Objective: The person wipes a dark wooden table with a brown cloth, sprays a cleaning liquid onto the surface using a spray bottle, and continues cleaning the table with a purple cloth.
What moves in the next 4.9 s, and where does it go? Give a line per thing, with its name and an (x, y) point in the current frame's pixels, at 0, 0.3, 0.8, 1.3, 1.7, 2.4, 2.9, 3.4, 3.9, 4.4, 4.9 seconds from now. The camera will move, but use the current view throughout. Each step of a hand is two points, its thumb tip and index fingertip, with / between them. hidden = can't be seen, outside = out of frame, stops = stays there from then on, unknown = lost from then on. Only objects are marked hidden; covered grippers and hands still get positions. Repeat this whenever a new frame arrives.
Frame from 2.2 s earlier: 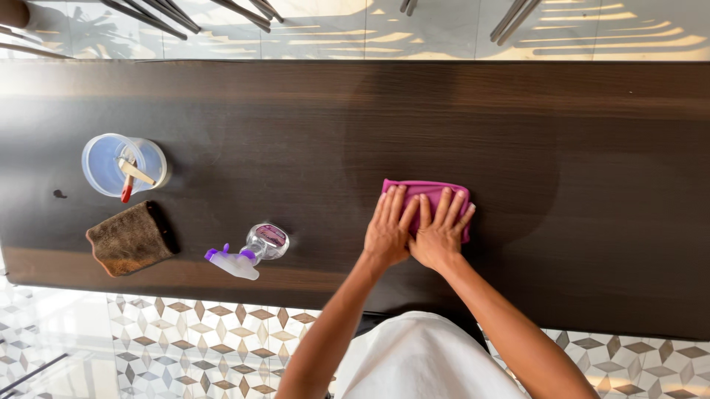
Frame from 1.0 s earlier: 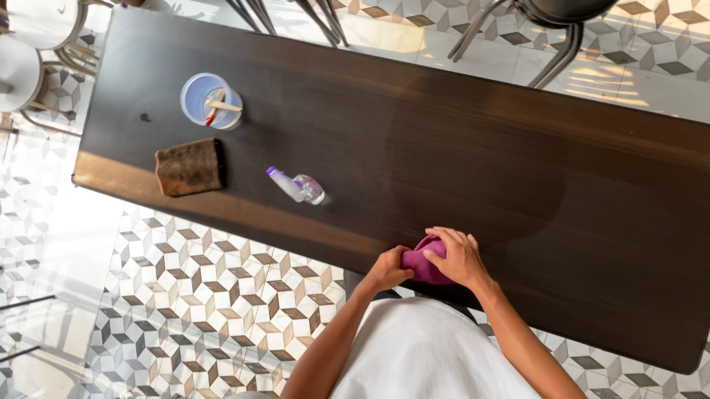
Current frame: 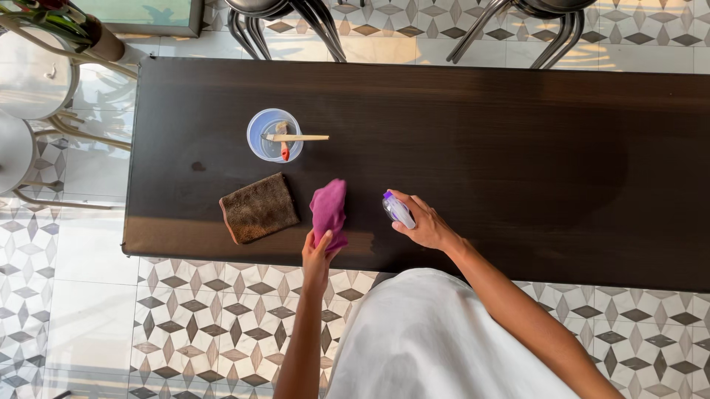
purple cloth: (328, 214) (337, 207) (342, 212) (375, 216) (389, 210) stops
clear spray bottle with purple nozzle: (399, 212) (404, 223) (513, 250) (532, 246) (566, 241) (568, 239) (583, 241) (572, 249) (566, 246) stops
left hand: (330, 234)/(325, 225) (345, 226)/(331, 221) (346, 226)/(330, 224) (373, 228)/(355, 225) (401, 237)/(368, 237) (442, 255)/(408, 234) stops
right hand: (394, 226)/(391, 190) (397, 229)/(402, 199) (501, 252)/(508, 230) (527, 252)/(529, 241) (561, 248)/(564, 232) (567, 241)/(573, 228) (580, 240)/(586, 237) (566, 249)/(567, 235) (562, 248)/(564, 240) (556, 248)/(557, 236) (562, 247)/(557, 234)

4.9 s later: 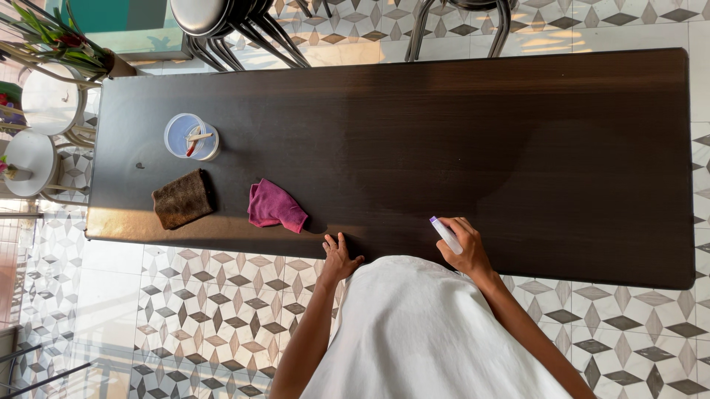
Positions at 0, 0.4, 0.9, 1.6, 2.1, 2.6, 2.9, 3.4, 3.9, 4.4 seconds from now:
purple cloth: (274, 206) (274, 206) (274, 206) (274, 206) (274, 206) (274, 206) (299, 225) (285, 241) (305, 235) (359, 229)
clear spray bottle with purple nozzle: (450, 237) (446, 241) (451, 244) (428, 214) (381, 227) (334, 217) (270, 209) (251, 223) (227, 190) (227, 190)
left hand: (367, 257)/(338, 230) (344, 249)/(341, 228) (340, 248)/(341, 229) (346, 250)/(345, 236) (393, 247)/(393, 226) (340, 224)/(332, 208) (278, 212)/(263, 206) (257, 227)/(241, 213) (285, 231)/(251, 230) (345, 222)/(335, 220)
right hand: (444, 240)/(441, 227) (441, 242)/(441, 239) (440, 244)/(441, 230) (422, 217)/(421, 206) (366, 237)/(374, 203) (369, 222)/(369, 206) (336, 225)/(338, 214) (330, 270)/(327, 252) (345, 260)/(347, 254) (387, 239)/(382, 228)

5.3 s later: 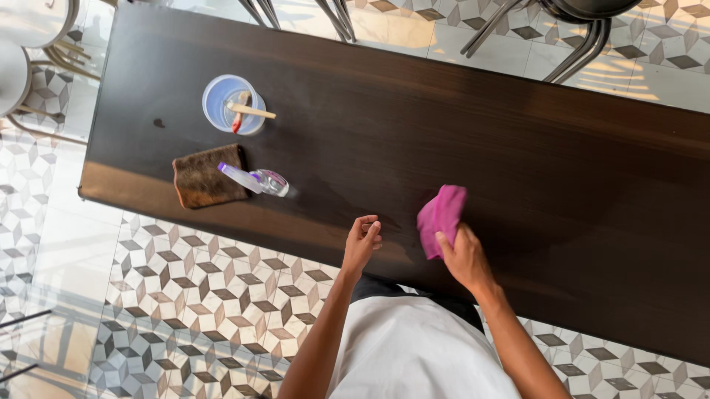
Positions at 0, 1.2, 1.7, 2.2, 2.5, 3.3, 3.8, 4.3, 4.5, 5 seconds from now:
purple cloth: (442, 219) (533, 70) (586, 121) (494, 133) (463, 57) (467, 149) (577, 125) (534, 185) (485, 181) (422, 110)
left hand: (379, 222)/(378, 217) (445, 124)/(432, 93) (504, 168)/(493, 137) (470, 159)/(461, 133) (396, 167)/(383, 147) (441, 185)/(425, 158) (435, 226)/(418, 203) (402, 238)/(386, 214) (387, 218)/(368, 194) (395, 214)/(363, 182)
right hand: (438, 234)/(446, 225) (501, 94)/(518, 75) (544, 146)/(572, 128) (452, 153)/(483, 134) (430, 75)/(444, 54) (440, 184)/(429, 166) (535, 159)/(536, 136) (494, 194)/(521, 175) (452, 192)/(478, 172) (402, 115)/(435, 105)

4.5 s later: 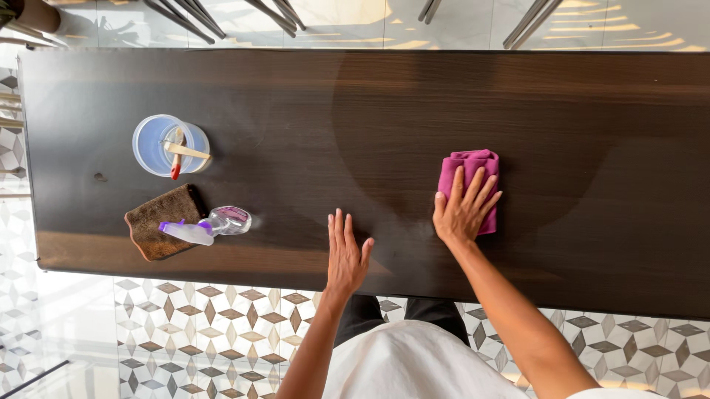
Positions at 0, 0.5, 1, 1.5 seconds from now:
purple cloth: (469, 191) (398, 124) (377, 46) (407, 187)
left hand: (372, 239)/(348, 216) (381, 230)/(341, 200) (392, 234)/(354, 209) (381, 262)/(358, 231)
right hand: (438, 194)/(462, 168) (369, 116)/(403, 97) (377, 24)/(382, 21) (419, 167)/(411, 161)

